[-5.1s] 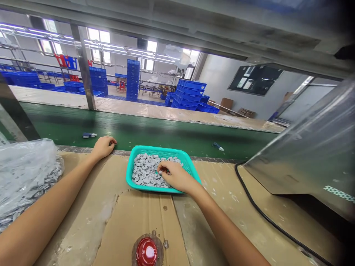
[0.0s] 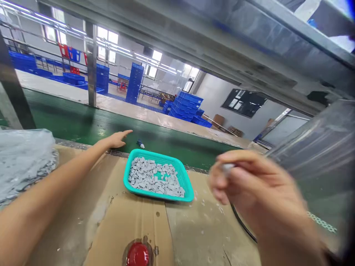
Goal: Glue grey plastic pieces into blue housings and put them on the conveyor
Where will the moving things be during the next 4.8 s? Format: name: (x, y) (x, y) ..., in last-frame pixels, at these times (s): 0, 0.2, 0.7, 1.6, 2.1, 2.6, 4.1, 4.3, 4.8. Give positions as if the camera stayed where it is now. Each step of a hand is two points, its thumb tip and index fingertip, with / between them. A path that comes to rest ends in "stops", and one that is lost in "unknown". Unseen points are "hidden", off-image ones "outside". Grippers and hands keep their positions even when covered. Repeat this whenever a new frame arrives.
blue housing with white tip: (140, 144) (140, 146) (112, 182) (122, 221) (115, 205) (120, 217) (115, 241) (113, 227) (105, 144)
small grey plastic piece: (227, 169) (168, 178) (155, 195) (146, 244) (139, 262) (139, 261) (141, 217) hidden hidden
left hand: (126, 144)/(132, 132) (138, 147)/(144, 141) (130, 162)/(129, 170) (141, 242)/(144, 216) (130, 212)/(141, 196) (134, 212)/(139, 196) (140, 226)/(131, 210) (138, 196)/(138, 187) (107, 139)/(113, 136)
right hand: (211, 166)/(202, 159) (170, 176)/(167, 171) (155, 197)/(156, 189) (161, 258)/(146, 262) outside outside (149, 222)/(139, 222) (143, 214)/(132, 201) (158, 176)/(154, 169)

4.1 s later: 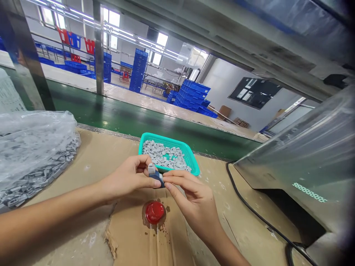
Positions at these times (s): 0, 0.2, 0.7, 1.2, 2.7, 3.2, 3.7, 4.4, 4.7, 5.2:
blue housing with white tip: (156, 176) hidden (125, 124) hidden (76, 90) (76, 90) (76, 90) (76, 90) (76, 90) hidden
left hand: (162, 183)/(153, 174) (160, 162)/(158, 157) (122, 122)/(127, 120) (123, 117)/(126, 112) (97, 113)/(97, 112) (112, 120)/(112, 118) (105, 120)/(102, 117) (115, 122)/(112, 121) (116, 123)/(115, 124) (111, 121)/(108, 120)
right hand: (168, 182)/(161, 181) (163, 175)/(155, 165) (170, 155)/(165, 150) (172, 156)/(167, 151) unknown

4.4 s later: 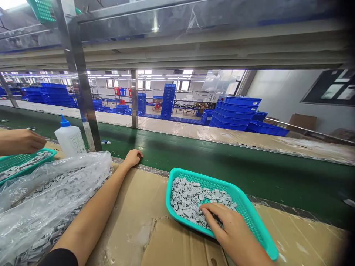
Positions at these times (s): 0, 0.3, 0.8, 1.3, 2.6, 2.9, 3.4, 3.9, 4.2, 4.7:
left hand: (143, 156)/(141, 155) (144, 158)/(143, 159) (139, 156)/(138, 154) (147, 161)/(154, 163) (134, 156)/(137, 156) (145, 158)/(147, 159) (141, 157)/(144, 158) (143, 157)/(144, 157) (139, 155)/(141, 156) (148, 156)/(149, 157)

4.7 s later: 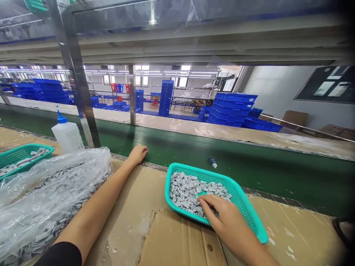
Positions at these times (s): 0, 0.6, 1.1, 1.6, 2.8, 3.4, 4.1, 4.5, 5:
blue housing with white tip: (213, 162) (213, 162) (213, 162) hidden hidden outside (161, 256) (162, 258) (164, 259)
left hand: (146, 151)/(148, 152) (154, 157)/(155, 158) (154, 153)/(155, 151) (180, 159)/(187, 158) outside outside outside/(175, 244) outside/(173, 244) outside/(168, 251)
right hand: (202, 200)/(201, 211) (202, 200)/(198, 209) (207, 209)/(195, 202) (212, 210)/(201, 202) outside outside outside outside outside

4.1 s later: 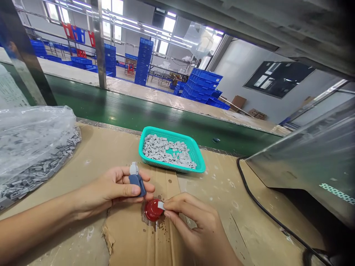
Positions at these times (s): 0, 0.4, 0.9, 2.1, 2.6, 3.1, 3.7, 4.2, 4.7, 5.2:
blue housing with white tip: (136, 180) (137, 182) (139, 183) (144, 191) (118, 114) (115, 117) (94, 112) stops
small grey plastic piece: (161, 205) (159, 207) (158, 209) (152, 197) hidden hidden hidden hidden hidden hidden
blue housing with white tip: (217, 140) (217, 140) (217, 140) (217, 140) (217, 140) (217, 140) (200, 118) hidden (154, 155) (151, 156)
small grey plastic piece: hidden hidden hidden hidden hidden hidden hidden (168, 137) (164, 159) (165, 206)
left hand: (142, 189)/(147, 177) (144, 190)/(146, 178) (146, 191)/(141, 182) (156, 203)/(156, 199) (120, 114)/(122, 111) (115, 117)/(117, 112) (162, 131)/(165, 128) (159, 136)/(157, 130) (165, 162)/(162, 152) (162, 162)/(162, 156)
right hand: (170, 209)/(161, 211) (169, 211)/(159, 215) (169, 212)/(157, 215) (164, 232)/(152, 207) (183, 151)/(175, 146) (173, 152)/(167, 151) (177, 147)/(170, 146) (168, 137)/(167, 135) (171, 165)/(159, 167) (175, 205)/(166, 205)

